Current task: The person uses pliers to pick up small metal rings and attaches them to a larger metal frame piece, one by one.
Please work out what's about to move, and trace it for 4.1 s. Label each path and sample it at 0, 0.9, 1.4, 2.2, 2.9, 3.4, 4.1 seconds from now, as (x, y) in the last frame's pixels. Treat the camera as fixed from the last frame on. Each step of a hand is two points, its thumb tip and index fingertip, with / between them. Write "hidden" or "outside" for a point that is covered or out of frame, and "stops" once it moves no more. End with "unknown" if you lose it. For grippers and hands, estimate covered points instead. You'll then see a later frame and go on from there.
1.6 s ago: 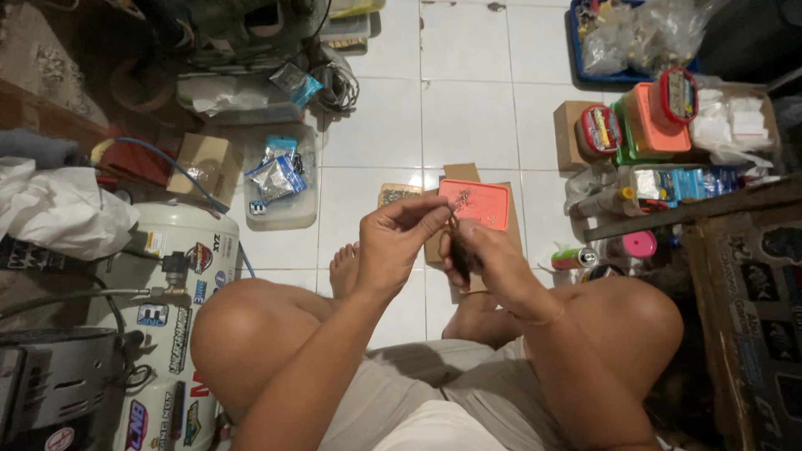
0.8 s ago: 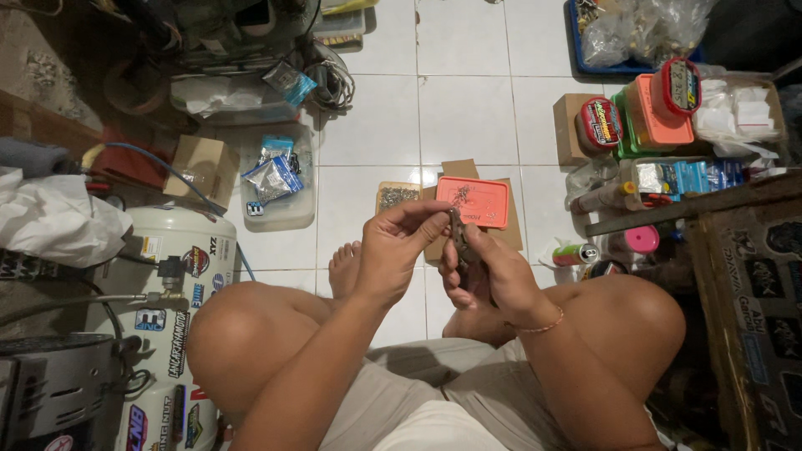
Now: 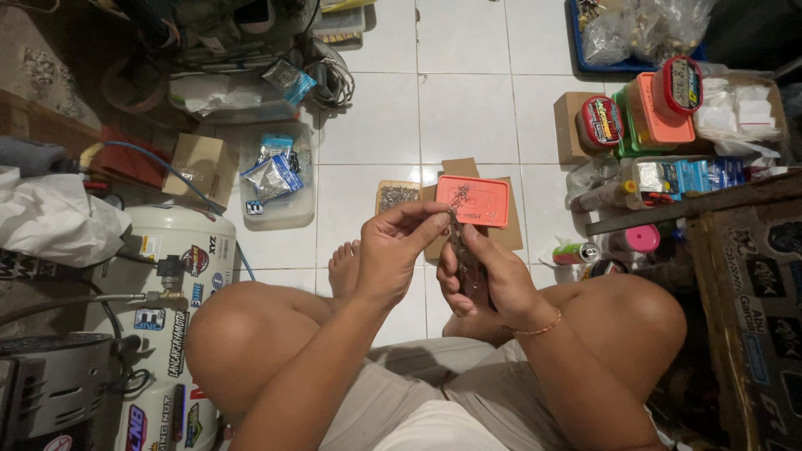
dark-handled needle-nose pliers: (459, 243) (514, 143) (463, 197) (467, 149) (460, 231) (452, 231) (452, 232)
small metal frame piece: (450, 214) (399, 183) (397, 176) (407, 182) (427, 197) (440, 206) (440, 207)
left hand: (450, 220)/(446, 206) (396, 190)/(393, 174) (395, 187)/(392, 171) (405, 188)/(403, 173) (427, 201)/(417, 189) (440, 210)/(432, 200) (444, 212)/(434, 201)
right hand: (470, 224)/(447, 265) (496, 141)/(501, 151) (456, 205)/(460, 199) (442, 150)/(441, 151) (466, 224)/(451, 207) (461, 230)/(448, 201) (459, 228)/(444, 200)

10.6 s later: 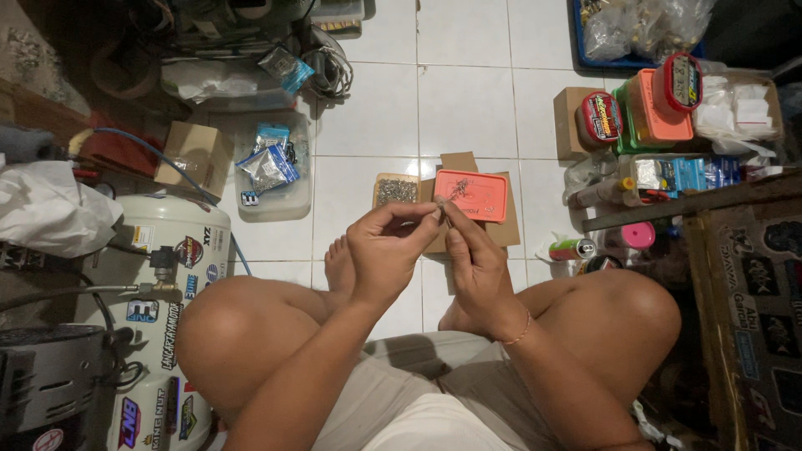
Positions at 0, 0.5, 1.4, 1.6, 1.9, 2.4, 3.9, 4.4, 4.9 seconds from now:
dark-handled needle-nose pliers: (447, 228) (451, 219) (443, 230) (444, 233) (447, 243) (445, 229) (525, 162) (491, 214) (488, 211)
small metal frame piece: (440, 208) (443, 208) (437, 211) (436, 208) (433, 209) (440, 217) (444, 197) (442, 195) (437, 191)
right hand: (455, 233)/(443, 203) (455, 229)/(450, 224) (450, 226)/(438, 231) (454, 230)/(436, 228) (451, 222)/(434, 244) (449, 230)/(443, 233) (531, 132)/(523, 134) (489, 221)/(501, 220) (491, 216)/(497, 219)

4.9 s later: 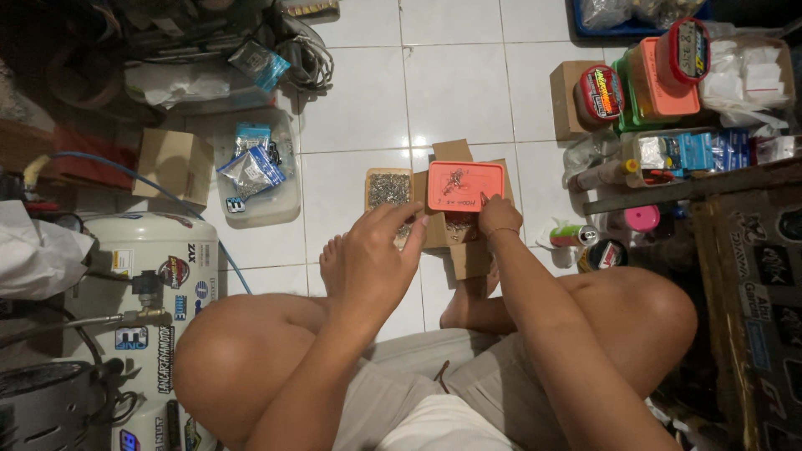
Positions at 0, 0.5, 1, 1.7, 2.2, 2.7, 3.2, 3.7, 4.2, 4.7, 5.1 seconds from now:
dark-handled needle-nose pliers: (484, 200) (448, 169) (439, 247) (436, 251) (438, 249) (449, 243) (525, 131) (465, 183) (467, 184) (442, 140) (439, 186)
small metal frame piece: (422, 210) (401, 186) (422, 211) (422, 218) (423, 219) (413, 208) (400, 201) (383, 196) (387, 192) (385, 187) (401, 202)
left hand: (422, 225)/(421, 209) (400, 204)/(396, 180) (424, 217)/(418, 202) (424, 222)/(421, 212) (427, 227)/(426, 213) (409, 212)/(408, 198) (397, 207)/(399, 194) (379, 203)/(380, 190) (388, 198)/(385, 183) (385, 194)/(383, 177) (401, 210)/(393, 194)
right hand: (487, 207)/(494, 209) (441, 156)/(438, 187) (443, 233)/(425, 261) (446, 236)/(419, 266) (451, 238)/(423, 270) (454, 226)/(439, 256) (498, 129)/(499, 137) (456, 184)/(465, 181) (456, 187)/(463, 188) (416, 149)/(418, 149) (408, 203)/(406, 194)

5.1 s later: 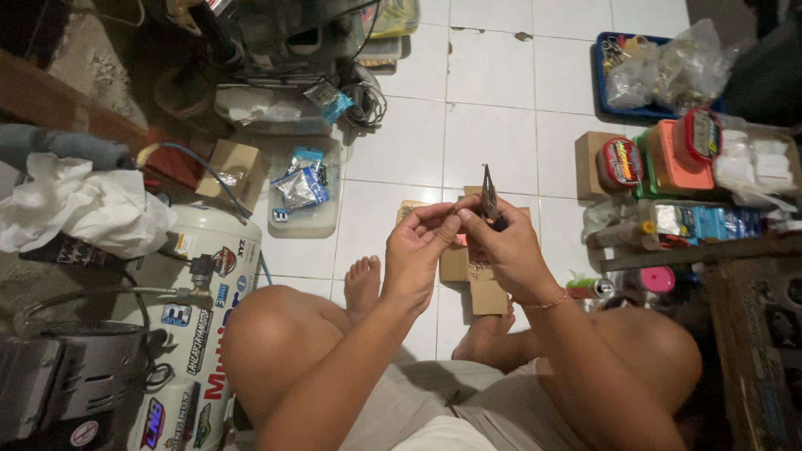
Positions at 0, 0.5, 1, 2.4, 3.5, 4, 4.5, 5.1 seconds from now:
dark-handled needle-nose pliers: (490, 203) (517, 235) (477, 244) (470, 245) (465, 246) (467, 260) (462, 244) (536, 215)
small metal frame piece: (456, 212) (463, 228) (467, 225) (458, 225) (460, 232) (456, 229) (458, 232) (437, 211)
left hand: (457, 217)/(449, 205) (464, 230)/(455, 222) (461, 239)/(457, 228) (463, 232)/(454, 220) (455, 241)/(453, 228) (455, 238)/(450, 224) (451, 244)/(453, 233) (437, 216)/(438, 205)
right hand: (462, 214)/(460, 207) (494, 235)/(492, 216) (488, 253)/(472, 221) (479, 254)/(464, 221) (474, 249)/(457, 240) (475, 250)/(458, 268) (468, 254)/(466, 254) (544, 216)/(519, 226)

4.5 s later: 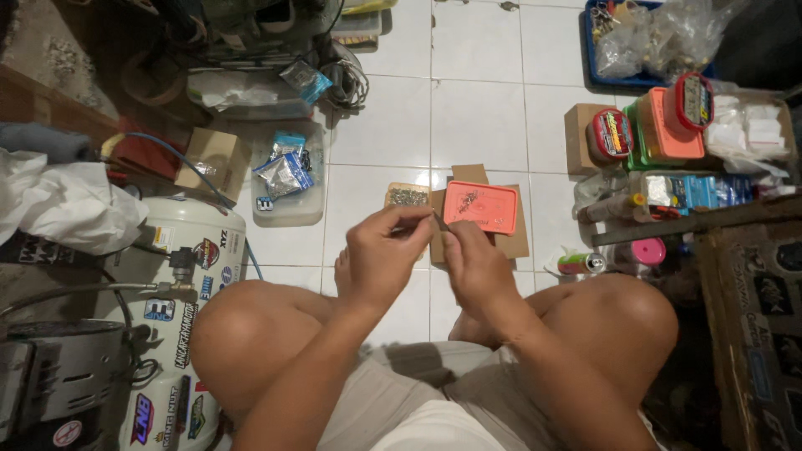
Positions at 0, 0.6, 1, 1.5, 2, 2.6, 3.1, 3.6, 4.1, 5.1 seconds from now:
dark-handled needle-nose pliers: (442, 225) (516, 192) (526, 185) (518, 196) (500, 215) (496, 215) (491, 216) (491, 213) (465, 191) (465, 242)
small metal frame piece: (434, 213) (416, 192) (415, 191) (432, 199) (430, 195) (430, 196) (432, 197) (431, 195) (425, 178) (455, 209)
left hand: (427, 225)/(429, 214) (416, 197)/(417, 186) (415, 194)/(417, 181) (431, 209)/(432, 195) (428, 203)/(428, 191) (430, 200)/(428, 190) (430, 202)/(429, 193) (431, 202)/(429, 192) (426, 190)/(419, 165) (452, 211)/(449, 202)
right hand: (448, 235)/(448, 235) (525, 192)/(500, 204) (534, 183)/(511, 195) (509, 194)/(522, 201) (500, 218)/(511, 219) (496, 219)/(506, 223) (492, 220)/(502, 221) (489, 218)/(496, 223) (461, 187)/(454, 206) (471, 237)/(454, 261)

